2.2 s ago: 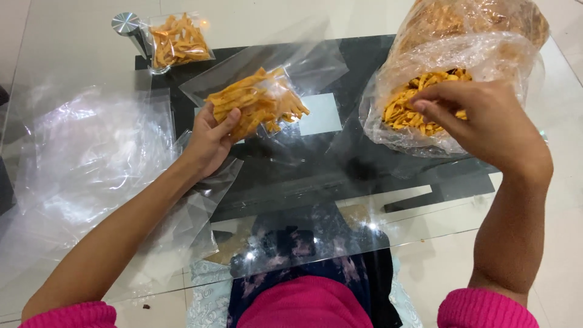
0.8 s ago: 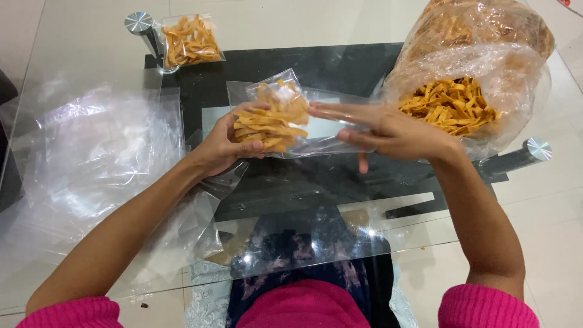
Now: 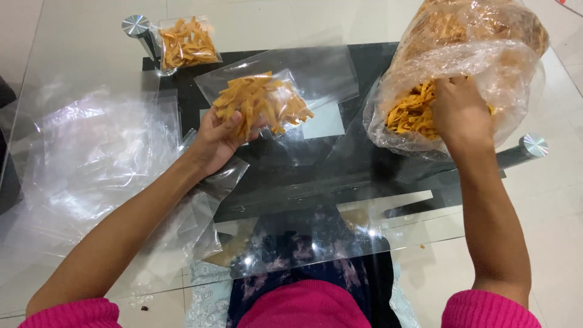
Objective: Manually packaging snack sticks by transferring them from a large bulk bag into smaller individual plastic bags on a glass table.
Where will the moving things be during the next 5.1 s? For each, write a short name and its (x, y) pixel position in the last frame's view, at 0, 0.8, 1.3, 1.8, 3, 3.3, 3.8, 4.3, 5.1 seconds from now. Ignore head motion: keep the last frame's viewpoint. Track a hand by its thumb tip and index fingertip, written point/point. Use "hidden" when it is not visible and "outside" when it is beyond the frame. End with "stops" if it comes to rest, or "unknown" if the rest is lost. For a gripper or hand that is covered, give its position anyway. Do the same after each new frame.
long clear plastic bag of snack sticks: (269, 96) (272, 97) (286, 123) (271, 120) (268, 97) (277, 104) (282, 119) (283, 109) (260, 80)
long flat orange snack stick: hidden (414, 79) (322, 102) hidden hidden hidden hidden hidden hidden
short orange snack stick: hidden hidden hidden hidden hidden (386, 91) (332, 137) hidden hidden
left hand: (239, 114)/(246, 98) (240, 112)/(250, 101) (260, 143)/(264, 108) (258, 128)/(261, 110) (247, 116)/(250, 100) (251, 125)/(258, 110) (261, 132)/(263, 114) (266, 142)/(262, 92) (232, 101)/(244, 93)
right hand: (439, 105)/(440, 97) (464, 73)/(478, 72) (333, 105)/(341, 96) (356, 108)/(339, 96) (417, 88)/(424, 84) (393, 88)/(401, 82) (342, 125)/(350, 115) (360, 110)/(345, 101) (410, 102)/(416, 117)

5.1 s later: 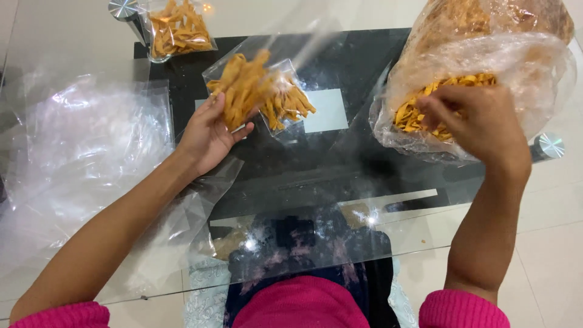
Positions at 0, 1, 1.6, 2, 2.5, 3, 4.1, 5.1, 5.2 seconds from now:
long clear plastic bag of snack sticks: (255, 71) (270, 83) (275, 93) (279, 96) (279, 97) (279, 103) (288, 129) (275, 100) (271, 101)
long twisted orange snack stick: hidden hidden (461, 101) (420, 109) (396, 85) (325, 90) (298, 117) hidden hidden
left hand: (224, 95)/(238, 85) (232, 94)/(241, 84) (232, 104)/(241, 91) (234, 106)/(244, 93) (235, 107)/(244, 93) (238, 111)/(244, 96) (262, 135)/(264, 119) (246, 114)/(247, 92) (244, 117)/(248, 95)
right hand: (420, 99)/(426, 116) (457, 87)/(458, 103) (497, 110)/(500, 106) (467, 99)/(480, 99) (433, 69)/(445, 66) (364, 89)/(367, 88) (332, 127)/(327, 111) (342, 120)/(360, 72) (346, 117)/(366, 72)

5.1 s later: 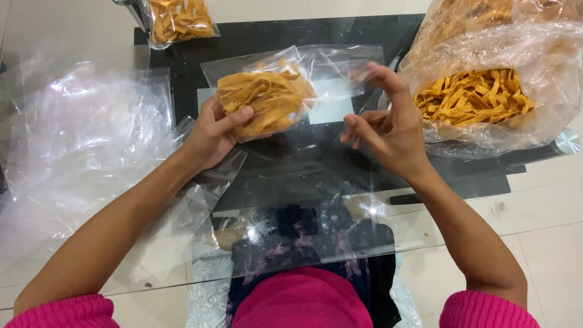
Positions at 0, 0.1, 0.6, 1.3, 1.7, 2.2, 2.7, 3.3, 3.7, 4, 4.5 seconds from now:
long clear plastic bag of snack sticks: (282, 93) (278, 93) (251, 66) (276, 89) (273, 77) (278, 85) (283, 99) (291, 99) (294, 112) (297, 113) (295, 126)
thin curved orange snack stick: hidden hidden hidden hidden hidden hidden hidden (360, 101) (350, 126) (332, 105) (307, 123)
left hand: (252, 107)/(254, 84) (250, 110)/(254, 87) (228, 83)/(237, 79) (243, 95)/(245, 85) (247, 92)/(248, 81) (246, 97)/(220, 69) (252, 106)/(227, 73) (249, 102)/(246, 78) (259, 113)/(255, 85) (265, 130)/(259, 81) (273, 143)/(276, 100)
right hand: (353, 115)/(374, 64) (357, 112)/(381, 64) (387, 100)/(381, 81) (447, 63)/(455, 86) (432, 44)/(438, 57) (441, 59)/(445, 56) (446, 97)/(439, 95) (383, 99)/(378, 93) (377, 121)/(362, 114) (355, 112)/(370, 105) (351, 138)/(331, 130)

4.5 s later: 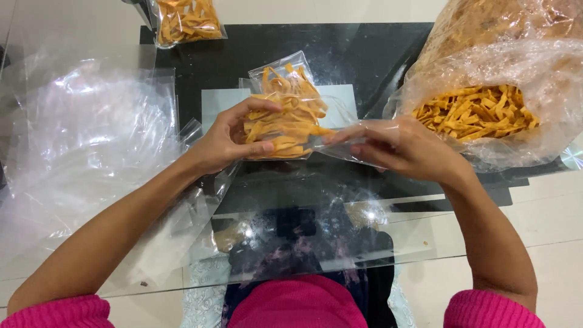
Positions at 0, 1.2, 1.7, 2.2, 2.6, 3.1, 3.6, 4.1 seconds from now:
long clear plastic bag of snack sticks: (299, 132) (299, 124) (311, 107) (328, 134) (304, 91) (339, 104) (315, 118) (322, 122)
left hand: (276, 148)/(280, 106) (275, 141)/(280, 107) (260, 125)/(236, 64) (283, 157)/(289, 132) (268, 127)/(262, 114) (279, 133)/(267, 84) (304, 177)/(294, 127) (298, 168)/(289, 130)
right hand: (356, 147)/(336, 138) (367, 136)/(327, 114) (382, 114)/(374, 120) (388, 112)/(402, 80) (337, 130)/(384, 68) (320, 144)/(330, 94) (316, 150)/(319, 98) (313, 164)/(314, 108)

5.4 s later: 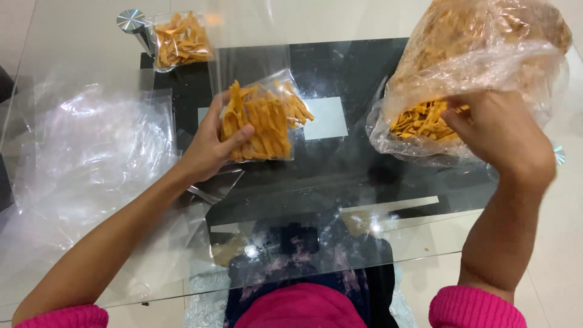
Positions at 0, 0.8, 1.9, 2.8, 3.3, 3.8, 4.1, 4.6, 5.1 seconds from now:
long clear plastic bag of snack sticks: (255, 105) (276, 134) (256, 180) (257, 176) (257, 175) stops
long hooked orange snack stick: hidden hidden hidden hidden hidden (350, 124) (293, 148) (369, 107) (336, 128)
left hand: (250, 129)/(244, 96) (252, 166)/(263, 125) (219, 191)/(254, 171) (219, 190)/(257, 169) (220, 188)/(254, 171) (219, 189)/(254, 170) (221, 187)/(253, 169) (222, 185)/(256, 164) (222, 188)/(258, 165)
right hand: (437, 114)/(444, 107) (453, 107)/(450, 101) (435, 91)/(432, 99) (432, 93)/(442, 105) (417, 94)/(423, 103) (359, 125)/(362, 115) (324, 136)/(311, 119) (394, 101)/(393, 91) (363, 115)/(354, 106)

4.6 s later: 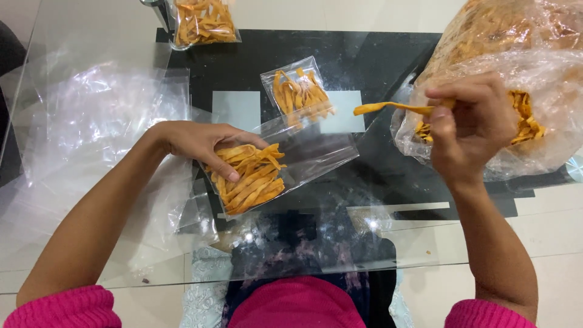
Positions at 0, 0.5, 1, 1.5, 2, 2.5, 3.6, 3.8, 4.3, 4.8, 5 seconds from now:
long hooked orange snack stick: (401, 107) (364, 126) (304, 158) (292, 147) (293, 150) (299, 129) (287, 139) (286, 145) (274, 133) (262, 140) (256, 142)
right hand: (431, 103)/(430, 91) (394, 115)/(385, 104) (331, 148)/(327, 140) (322, 153)/(317, 132) (316, 145)/(316, 135) (333, 124)/(339, 119) (315, 134)/(318, 128) (314, 139)/(311, 132) (315, 146)/(308, 135) (311, 152)/(292, 137) (315, 153)/(287, 140)

